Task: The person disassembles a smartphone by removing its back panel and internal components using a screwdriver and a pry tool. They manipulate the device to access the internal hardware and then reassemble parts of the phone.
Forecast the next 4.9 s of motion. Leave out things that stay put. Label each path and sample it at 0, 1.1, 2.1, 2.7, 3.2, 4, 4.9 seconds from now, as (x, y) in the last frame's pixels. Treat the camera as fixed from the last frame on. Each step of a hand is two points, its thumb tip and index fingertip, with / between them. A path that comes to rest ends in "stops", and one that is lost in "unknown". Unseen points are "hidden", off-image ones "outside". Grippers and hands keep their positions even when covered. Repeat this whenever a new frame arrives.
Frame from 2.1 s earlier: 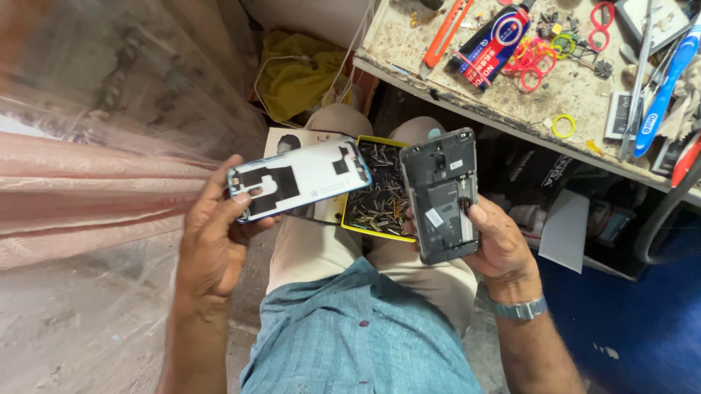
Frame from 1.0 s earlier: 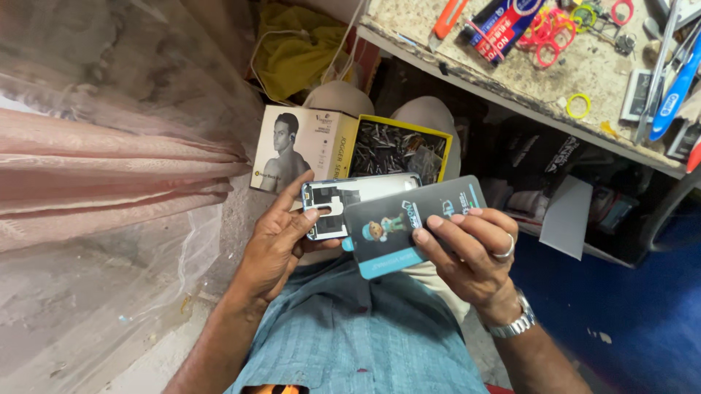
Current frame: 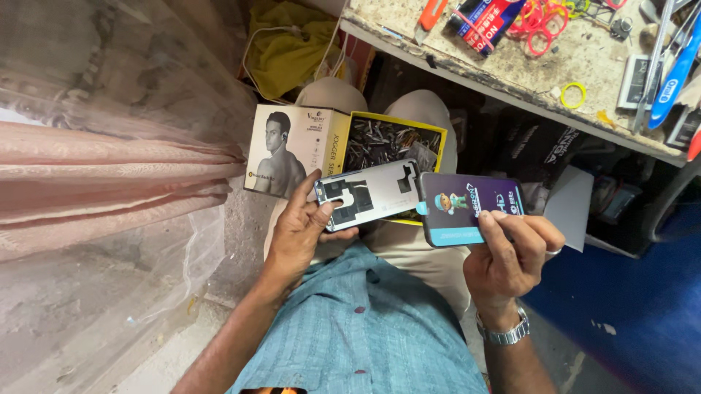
opened smartphone with screen film: (471, 210) (427, 220) (389, 203) stops
left hand: (328, 205)/(319, 172) (406, 257)/(398, 175) (417, 243)/(373, 150) (410, 247)/(364, 149) stops
right hand: (480, 215)/(479, 215) (445, 222)/(417, 211) (420, 217)/(410, 214) (417, 221)/(408, 221) stops

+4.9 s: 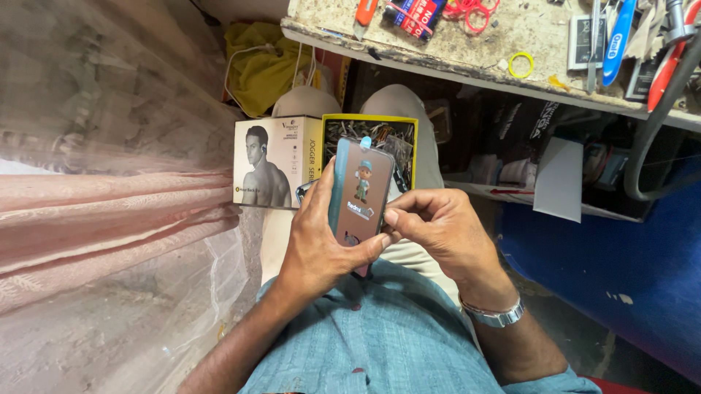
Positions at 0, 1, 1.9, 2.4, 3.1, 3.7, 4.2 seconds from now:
left hand: (387, 242)/(332, 156) (385, 243)/(329, 155) (381, 243)/(366, 171) (384, 242)/(360, 170) (386, 243)/(342, 159) (387, 244)/(338, 160) (386, 242)/(336, 156)

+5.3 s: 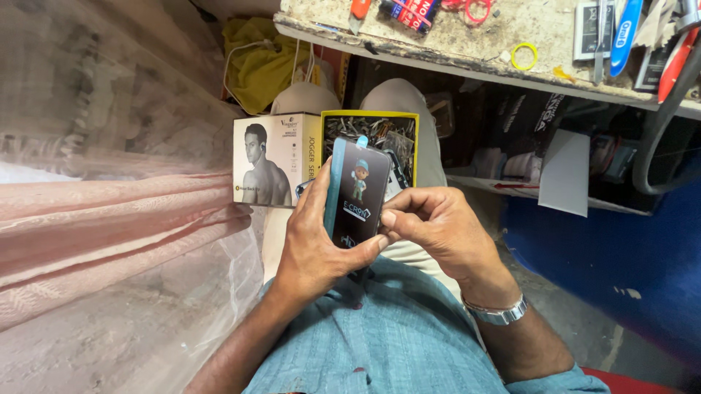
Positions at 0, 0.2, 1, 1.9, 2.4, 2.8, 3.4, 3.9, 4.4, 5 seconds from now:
opened smartphone with screen film: (356, 206) (356, 206) (352, 208) (308, 201) (499, 256) (437, 237) (340, 208) stops
left hand: (385, 242)/(331, 153) (384, 242)/(330, 154) (378, 242)/(326, 160) (288, 178)/(345, 175) (491, 300)/(498, 264) unknown
right hand: (388, 217)/(381, 217) (388, 216)/(381, 218) (384, 219)/(375, 219) (425, 231)/(410, 227) unknown

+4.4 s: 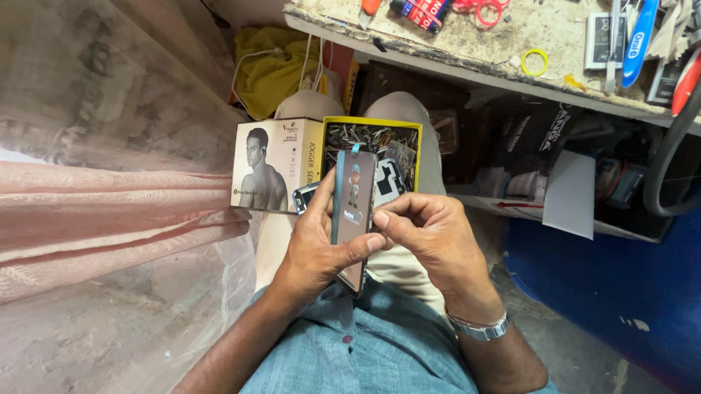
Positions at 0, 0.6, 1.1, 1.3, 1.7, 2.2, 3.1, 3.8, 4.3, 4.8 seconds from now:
opened smartphone with screen film: (353, 219) (353, 214) (353, 214) (353, 214) (353, 214) (352, 214) (358, 207) (352, 202) (304, 215) (311, 225)
left hand: (379, 241)/(349, 164) (387, 242)/(329, 155) (389, 245)/(331, 155) (389, 245)/(328, 154) (389, 245)/(326, 153) (386, 245)/(325, 156) (348, 244)/(327, 161) (340, 205)/(321, 155) (268, 197)/(333, 158) (270, 200)/(341, 159)
right hand: (382, 217)/(378, 218) (384, 217)/(379, 218) (386, 221)/(379, 220) (386, 222)/(379, 221) (387, 221)/(380, 221) (387, 223)/(380, 220) (397, 205)/(382, 193) (391, 213)/(382, 193) (443, 189)/(434, 174) outside

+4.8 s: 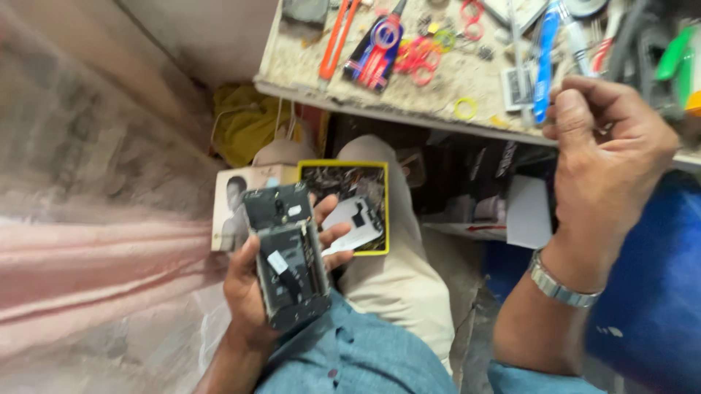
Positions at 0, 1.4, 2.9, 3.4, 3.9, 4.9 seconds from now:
opened smartphone with screen film: (287, 256) (247, 236) (304, 228) (337, 196) (318, 211) (308, 212)
silver precision screwdriver: (577, 39) (577, 39) (588, 18) hidden hidden (378, 190)
left hand: (249, 235)/(311, 196) (251, 257)/(275, 180) (309, 246)/(337, 196) (361, 234)/(293, 151) (320, 224)/(337, 163) (307, 212)/(330, 164)
right hand: (571, 87)/(572, 80) outside (591, 39)/(615, 22) unknown

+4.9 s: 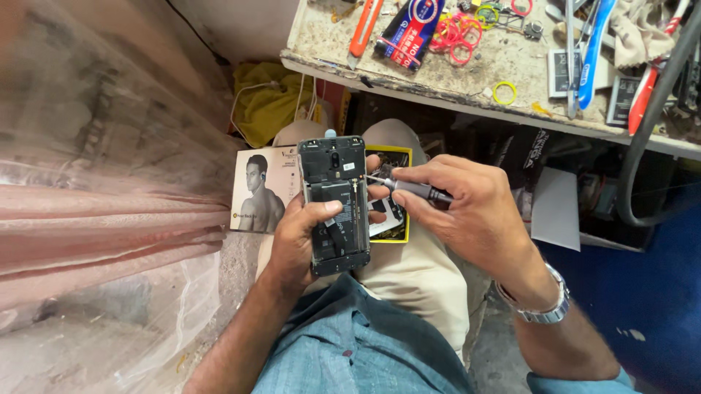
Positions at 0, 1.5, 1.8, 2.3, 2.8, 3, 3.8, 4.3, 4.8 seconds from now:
silver precision screwdriver: (414, 189) (398, 190) (399, 187) (415, 186) (542, 63) (538, 56) (395, 192) (399, 193) (358, 211)
left hand: (334, 205)/(358, 156) (351, 215)/(365, 165) (349, 213)/(364, 166) (344, 216)/(368, 168) (341, 221)/(363, 164) (339, 219)/(360, 163) (341, 216)/(365, 171) (339, 219)/(358, 177) (342, 216)/(350, 184)
right hand: (396, 198)/(397, 171) (388, 199)/(385, 161) (388, 197)/(388, 163) (405, 195)/(405, 174) (515, 60)/(517, 49) (507, 58)/(518, 47) (391, 204)/(389, 175) (376, 202)/(384, 180) (348, 220)/(350, 193)

